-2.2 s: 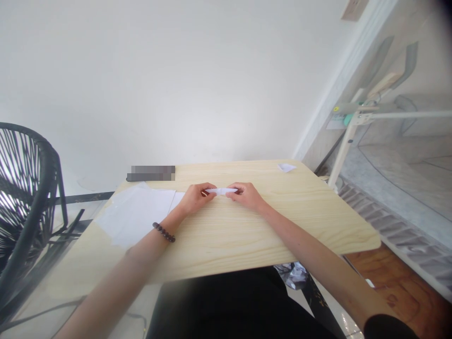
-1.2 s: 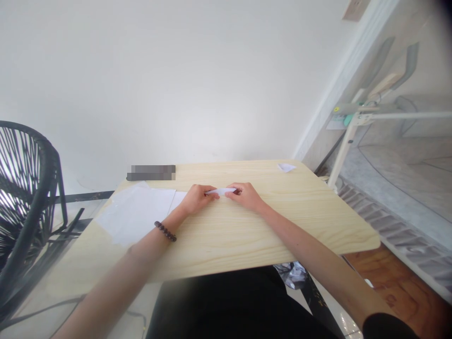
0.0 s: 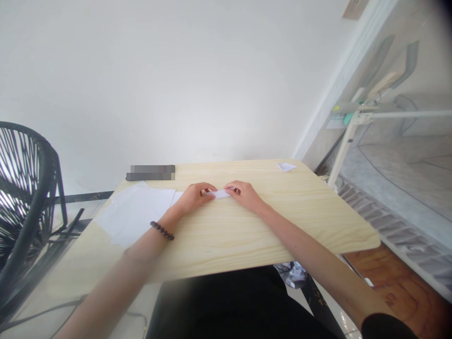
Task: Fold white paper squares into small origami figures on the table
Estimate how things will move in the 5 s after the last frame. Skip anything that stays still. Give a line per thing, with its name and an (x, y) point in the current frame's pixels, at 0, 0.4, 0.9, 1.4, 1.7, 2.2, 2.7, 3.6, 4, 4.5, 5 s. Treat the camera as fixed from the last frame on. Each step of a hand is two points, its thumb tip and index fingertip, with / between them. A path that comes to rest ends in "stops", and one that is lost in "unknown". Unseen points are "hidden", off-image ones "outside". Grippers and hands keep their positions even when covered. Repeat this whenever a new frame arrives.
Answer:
left hand: (214, 196)/(216, 192) (211, 194)/(213, 194) (212, 197)/(217, 199) (217, 200)/(219, 197) (219, 201)/(220, 200) (220, 204)/(220, 201) (222, 204)/(221, 201) (219, 197)/(218, 195) (210, 193)/(213, 195) (211, 192)/(215, 193) (214, 197)/(218, 193)
right hand: (229, 191)/(225, 191) (231, 195)/(227, 195) (231, 193)/(225, 190) (225, 198)/(223, 197) (224, 199)/(223, 199) (228, 201)/(224, 200) (223, 204)/(224, 200) (229, 200)/(226, 196) (232, 192)/(229, 192) (228, 195)/(226, 194) (228, 196)/(227, 193)

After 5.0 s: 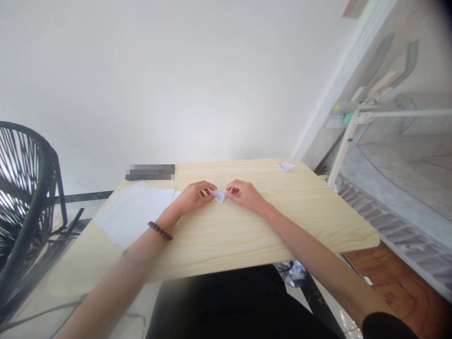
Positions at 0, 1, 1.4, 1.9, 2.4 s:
folded white paper origami: (220, 196) (218, 192) (244, 174) (286, 173) (288, 173)
right hand: (228, 195)/(227, 193) (229, 191)/(226, 188) (255, 172)/(252, 172) (298, 173)/(295, 173) (299, 173)/(300, 169)

